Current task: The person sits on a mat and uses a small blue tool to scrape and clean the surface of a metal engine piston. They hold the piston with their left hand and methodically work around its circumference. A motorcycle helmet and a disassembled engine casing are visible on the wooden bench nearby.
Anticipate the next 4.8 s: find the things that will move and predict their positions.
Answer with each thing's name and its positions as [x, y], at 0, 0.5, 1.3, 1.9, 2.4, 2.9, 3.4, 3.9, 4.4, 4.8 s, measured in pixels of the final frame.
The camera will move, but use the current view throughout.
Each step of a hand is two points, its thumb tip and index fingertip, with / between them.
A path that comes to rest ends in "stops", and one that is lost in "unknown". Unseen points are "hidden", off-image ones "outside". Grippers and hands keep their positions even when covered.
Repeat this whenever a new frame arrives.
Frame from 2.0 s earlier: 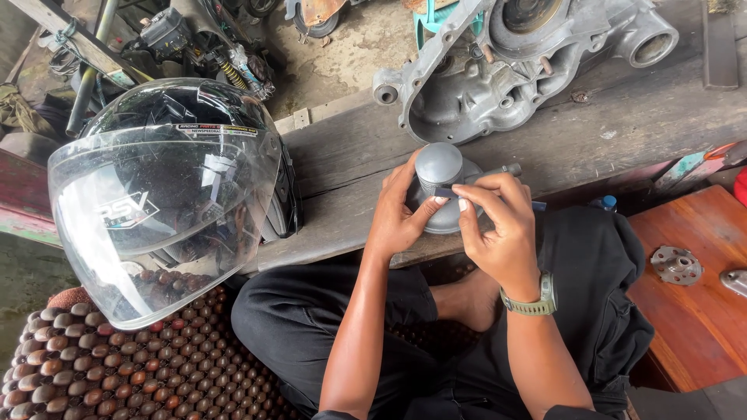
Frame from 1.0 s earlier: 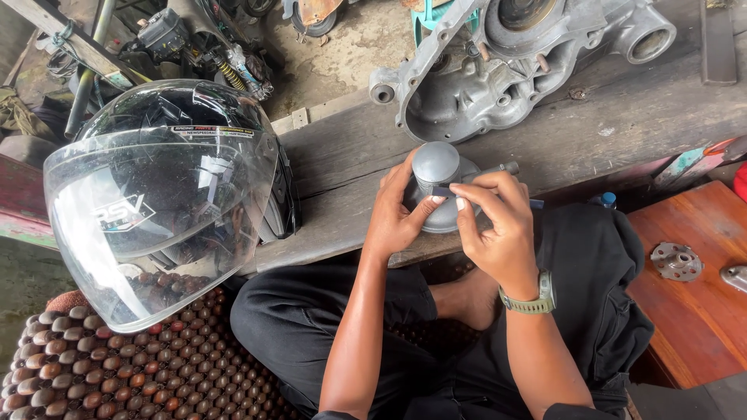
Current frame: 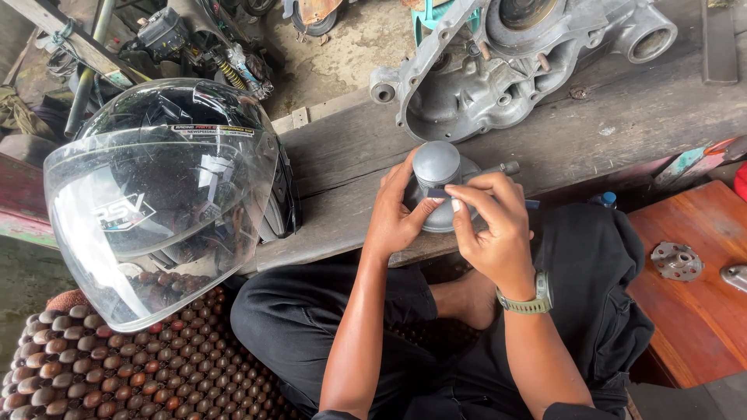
small blue-handled flat file: [483, 198] [494, 193] [510, 189] [502, 192] [501, 191] [496, 193] [500, 193] [501, 192] [500, 192] [507, 190]
right hand: [460, 197]/[445, 191] [471, 189]/[458, 183] [489, 185]/[475, 175] [481, 188]/[466, 179] [479, 188]/[464, 179] [470, 190]/[459, 182] [478, 190]/[463, 181] [478, 189]/[465, 180] [476, 190]/[463, 181] [487, 186]/[475, 177]

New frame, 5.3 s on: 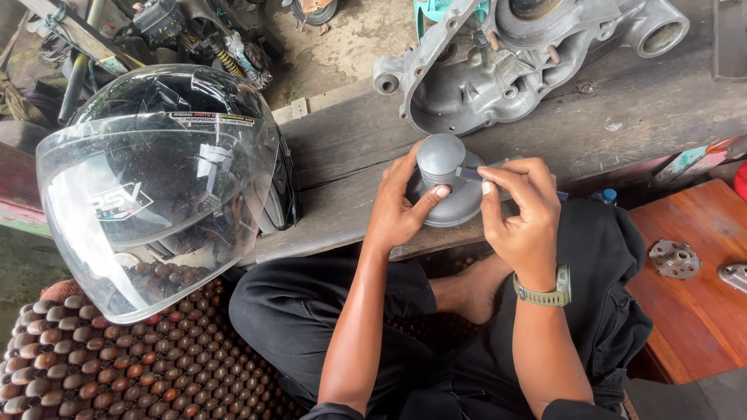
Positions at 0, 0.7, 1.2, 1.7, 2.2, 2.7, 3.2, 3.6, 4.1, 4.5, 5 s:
small blue-handled flat file: [512, 184] [498, 189] [497, 189] [504, 184] [499, 186] [456, 193] [474, 186] [482, 177] [476, 171] [486, 156] [480, 166]
grey metal engine piston: [440, 161] [440, 162] [440, 162] [437, 160] [429, 161] [405, 166] [404, 168] [408, 168] [413, 164] [417, 169] [414, 191]
left hand: [449, 190]/[425, 138] [449, 191]/[424, 138] [449, 190]/[424, 138] [448, 186]/[421, 134] [442, 185]/[414, 137] [421, 189]/[392, 141] [418, 193]/[390, 144] [424, 193]/[394, 143] [427, 196]/[398, 144] [434, 199]/[403, 150] [429, 220]/[398, 166]
right hand: [492, 180]/[477, 171] [472, 188]/[459, 180] [473, 186]/[459, 179] [479, 180]/[467, 171] [479, 181]/[463, 171] [436, 189]/[419, 181] [453, 180]/[437, 171] [455, 176]/[440, 171] [445, 180]/[437, 180] [456, 176]/[450, 173] [454, 193]/[449, 192]

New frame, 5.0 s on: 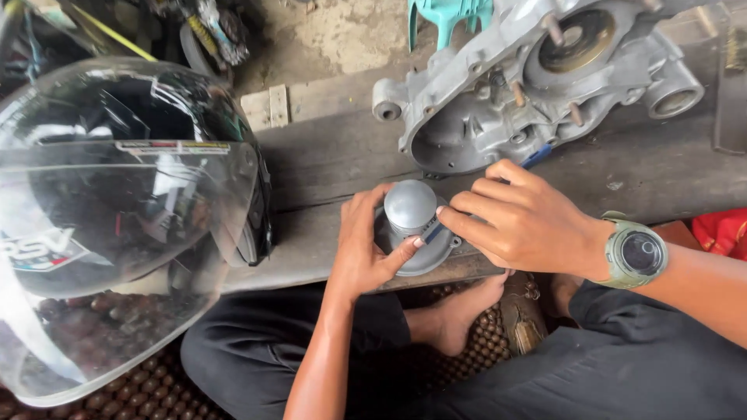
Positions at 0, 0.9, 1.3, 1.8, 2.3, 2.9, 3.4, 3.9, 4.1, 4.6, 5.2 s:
small blue-handled flat file: [484, 194] [471, 178] [470, 177] [480, 167] [486, 159] [474, 172] [484, 162] [486, 157] [471, 176] [477, 163] [483, 159]
grey metal engine piston: [410, 212] [407, 184] stops
left hand: [424, 243]/[394, 185] [418, 212]/[391, 164] stops
right hand: [456, 219]/[451, 217] [438, 199]/[441, 201] [438, 197]/[433, 197] [446, 190]/[448, 191] [454, 176]/[452, 182] [442, 194]/[444, 200] [449, 183]/[451, 188] [454, 176]/[454, 182] [440, 199]/[441, 203] [446, 190]/[445, 193] [448, 184]/[449, 185]

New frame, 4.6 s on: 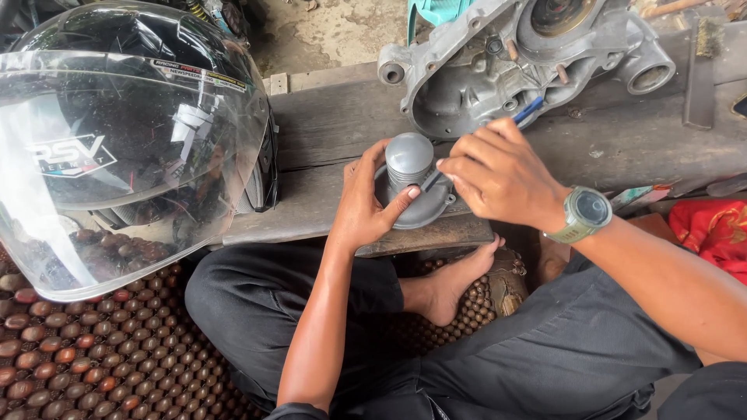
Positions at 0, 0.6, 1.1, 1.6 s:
small blue-handled flat file: [481, 144] [487, 138] [478, 146] [471, 158]

